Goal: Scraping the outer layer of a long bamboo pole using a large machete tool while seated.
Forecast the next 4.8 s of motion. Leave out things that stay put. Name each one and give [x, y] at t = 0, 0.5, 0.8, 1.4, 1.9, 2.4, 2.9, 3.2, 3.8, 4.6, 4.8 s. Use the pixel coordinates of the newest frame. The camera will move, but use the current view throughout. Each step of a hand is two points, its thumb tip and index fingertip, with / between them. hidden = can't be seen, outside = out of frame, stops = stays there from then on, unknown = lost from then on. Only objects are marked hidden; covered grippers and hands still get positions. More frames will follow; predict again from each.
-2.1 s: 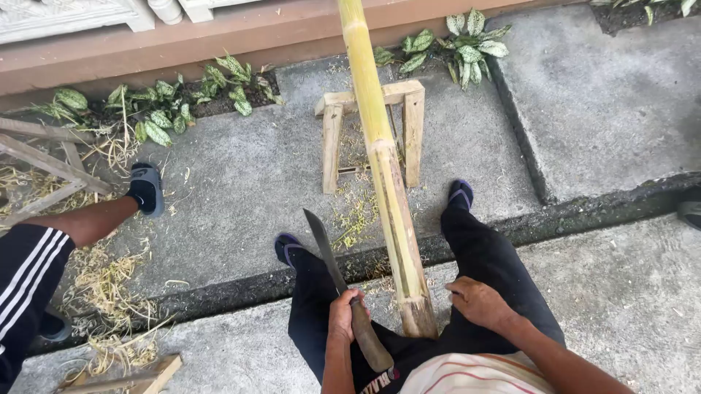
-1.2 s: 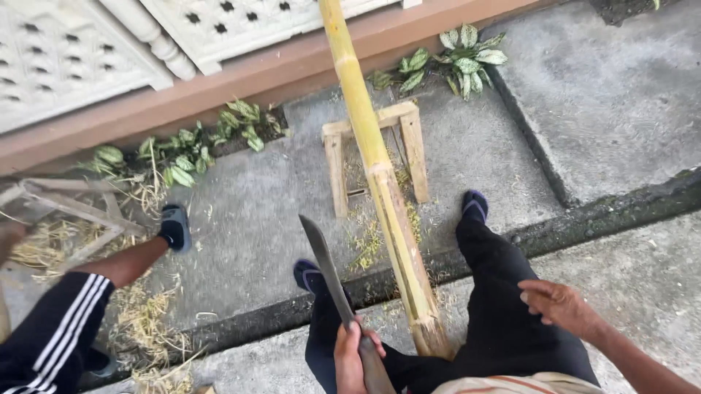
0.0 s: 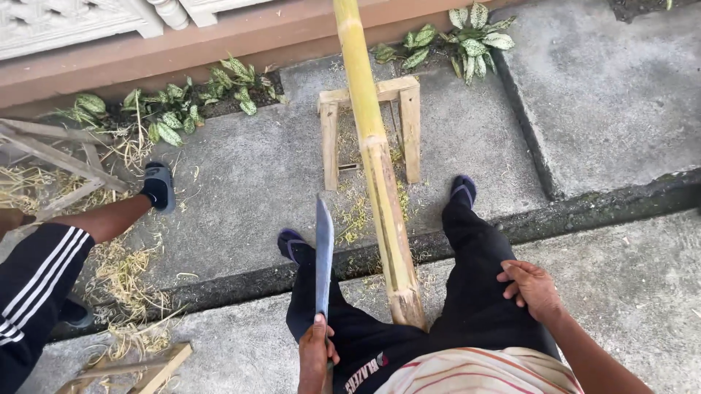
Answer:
machete with wooden handle: [322, 309] [319, 303] [319, 298] [320, 297] [322, 302] [320, 302] [320, 299] [319, 304] [322, 310] [306, 297] [299, 300]
long bamboo pole: [373, 143] [373, 143] [373, 143] [373, 143] [373, 143] [373, 143] [373, 143] [373, 143] [378, 153] [351, 146] [349, 153]
left hand: [318, 314]/[332, 336] [315, 310]/[329, 332] [316, 303]/[331, 327] [317, 300]/[331, 326] [319, 303]/[335, 329] [318, 301]/[333, 329] [317, 299]/[331, 324] [318, 305]/[331, 332] [321, 312]/[331, 339] [304, 298]/[312, 323] [298, 304]/[307, 327]
right hand: [509, 267]/[503, 265] [512, 270]/[506, 270] [515, 271]/[509, 271] [517, 269]/[511, 267] [520, 271]/[514, 269] [515, 269]/[510, 268] [514, 271]/[509, 272] [514, 274]/[510, 276] [403, 285]/[424, 260] [342, 169]/[350, 138] [349, 200]/[377, 170]

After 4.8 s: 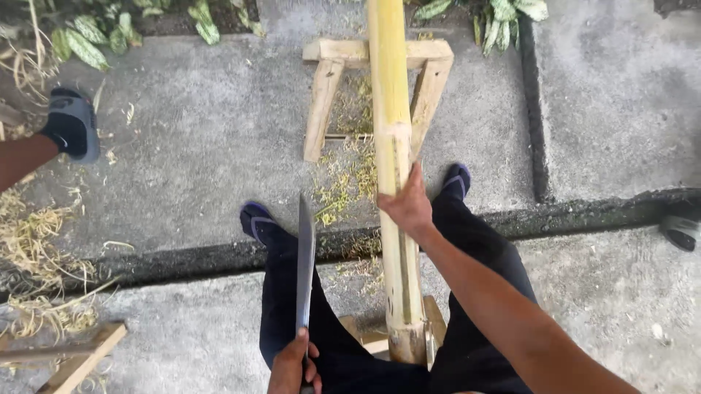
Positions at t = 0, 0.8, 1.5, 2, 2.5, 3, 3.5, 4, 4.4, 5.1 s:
machete with wooden handle: [302, 320] [359, 168] [363, 191] [364, 260] [370, 212] [367, 165] [376, 299] [356, 203] [353, 167] [358, 182]
left hand: [303, 327]/[313, 356] [359, 170]/[344, 185] [363, 195]/[339, 204] [369, 268]/[347, 271] [379, 212]/[354, 228] [375, 170]/[350, 180] [381, 304]/[358, 308] [361, 204]/[338, 215] [363, 167]/[338, 174] [365, 183]/[341, 198]
right hand: [381, 199]/[424, 162] [426, 144]/[433, 99] [435, 177]/[451, 156] [441, 249]/[457, 230] [445, 200]/[456, 187] [444, 160]/[464, 141] [454, 290]/[470, 271] [429, 190]/[448, 176] [429, 160]/[451, 142] [434, 171]/[456, 161]

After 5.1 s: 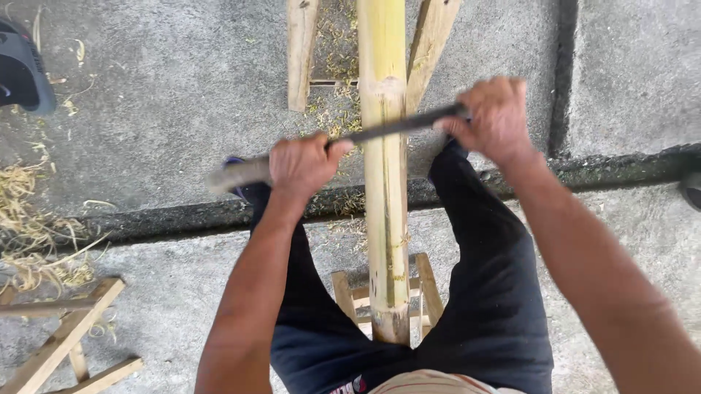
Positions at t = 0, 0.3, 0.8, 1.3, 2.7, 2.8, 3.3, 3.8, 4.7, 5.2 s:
machete with wooden handle: [344, 140] [343, 95] [343, 237] [350, 118] [347, 221] [343, 180] [347, 160] [357, 149] [348, 151] [348, 230]
left hand: [350, 142]/[324, 159] [352, 93]/[326, 115] [349, 238]/[325, 247] [359, 116]/[329, 140] [354, 226]/[326, 235] [350, 184]/[321, 196] [362, 166]/[333, 176] [360, 157]/[334, 171] [359, 149]/[334, 164] [362, 235]/[333, 245]
right hand: [435, 125]/[463, 112] [446, 85]/[473, 67] [428, 228]/[453, 206] [449, 106]/[480, 97] [437, 222]/[461, 203] [433, 173]/[459, 150] [443, 154]/[466, 127] [445, 134]/[474, 118] [448, 138]/[470, 115] [442, 225]/[460, 205]

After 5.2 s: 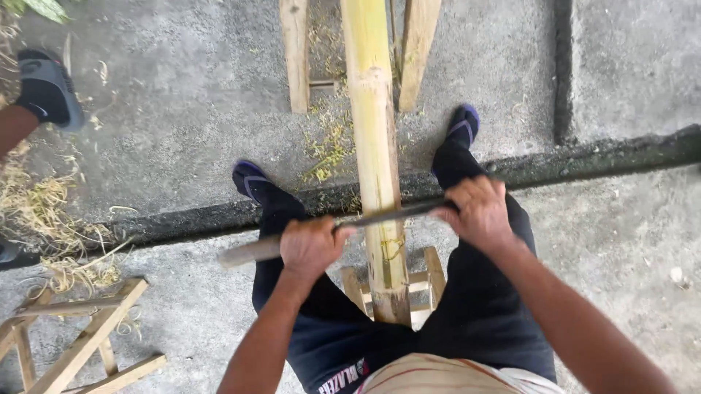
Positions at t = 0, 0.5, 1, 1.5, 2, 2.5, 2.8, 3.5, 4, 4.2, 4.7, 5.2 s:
machete with wooden handle: [342, 224] [334, 227] [312, 187] [314, 254] [316, 160] [320, 186] [316, 208] [320, 241] [317, 259] [312, 181] [314, 227] [316, 225]
left hand: [354, 228]/[328, 239] [341, 231]/[315, 240] [318, 189]/[300, 194] [325, 258]/[300, 263] [328, 159]/[304, 175] [330, 189]/[305, 197] [330, 216]/[301, 224] [330, 245]/[303, 252] [327, 259]/[300, 267] [324, 184]/[298, 192] [326, 232]/[298, 240] [325, 229]/[299, 236]
right hand: [431, 217]/[449, 198] [418, 217]/[437, 197] [393, 171]/[418, 155] [399, 243]/[420, 224] [404, 140]/[431, 118] [403, 179]/[426, 162] [406, 202]/[428, 181] [408, 227]/[426, 208] [404, 245]/[424, 227] [400, 167]/[427, 151] [402, 214]/[424, 198] [399, 221]/[419, 204]

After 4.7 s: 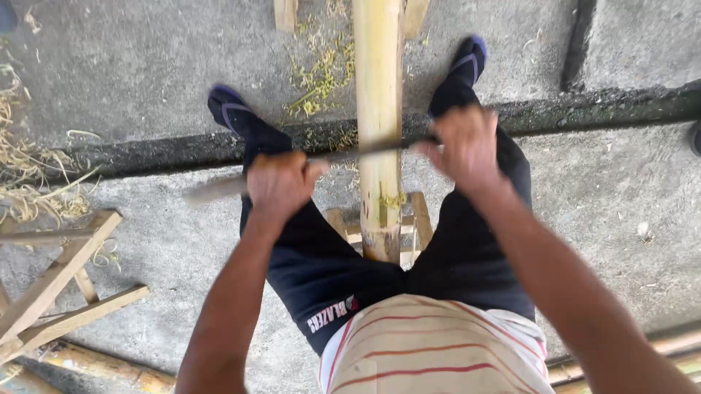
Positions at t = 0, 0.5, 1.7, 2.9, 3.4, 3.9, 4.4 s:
machete with wooden handle: [318, 160] [319, 159] [324, 188] [331, 125] [286, 231] [274, 289] [293, 120]
long bamboo pole: [377, 4] [377, 4] [377, 4] [377, 4] [415, 17] [404, 21] outside
left hand: [330, 165]/[299, 174] [329, 163]/[300, 171] [337, 188]/[308, 202] [338, 129]/[312, 142] [285, 255]/[289, 263] [286, 295]/[291, 311] [301, 165]/[306, 175]
right hand: [413, 149]/[437, 132] [408, 157]/[431, 139] [415, 174]/[437, 153] [420, 103]/[445, 75] [394, 172]/[413, 133] [385, 102]/[432, 70] [385, 96]/[425, 58]

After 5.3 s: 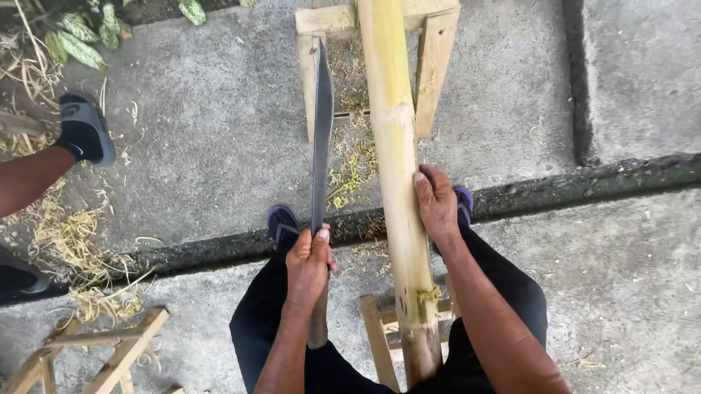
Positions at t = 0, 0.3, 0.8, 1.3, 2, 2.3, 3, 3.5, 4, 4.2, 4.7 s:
machete with wooden handle: [318, 206] [352, 218] [359, 226] [352, 222] [343, 147] [348, 139] [345, 154] [344, 158] [342, 149] [352, 160] [340, 138]
left hand: [326, 230]/[333, 229] [351, 234]/[343, 237] [369, 238]/[346, 220] [371, 209]/[342, 205] [361, 162]/[338, 159] [360, 149]/[339, 144] [355, 146]/[332, 149] [357, 151]/[333, 152] [356, 168]/[333, 171] [357, 168]/[336, 182] [354, 140]/[333, 148]
right hand: [418, 174]/[420, 166] [440, 191]/[458, 164] [443, 206]/[448, 172] [444, 175]/[454, 145] [437, 124]/[447, 104] [431, 123]/[443, 107] [429, 127]/[441, 108] [427, 145]/[441, 126] [432, 150]/[438, 131] [438, 137]/[450, 124] [432, 104]/[443, 86]

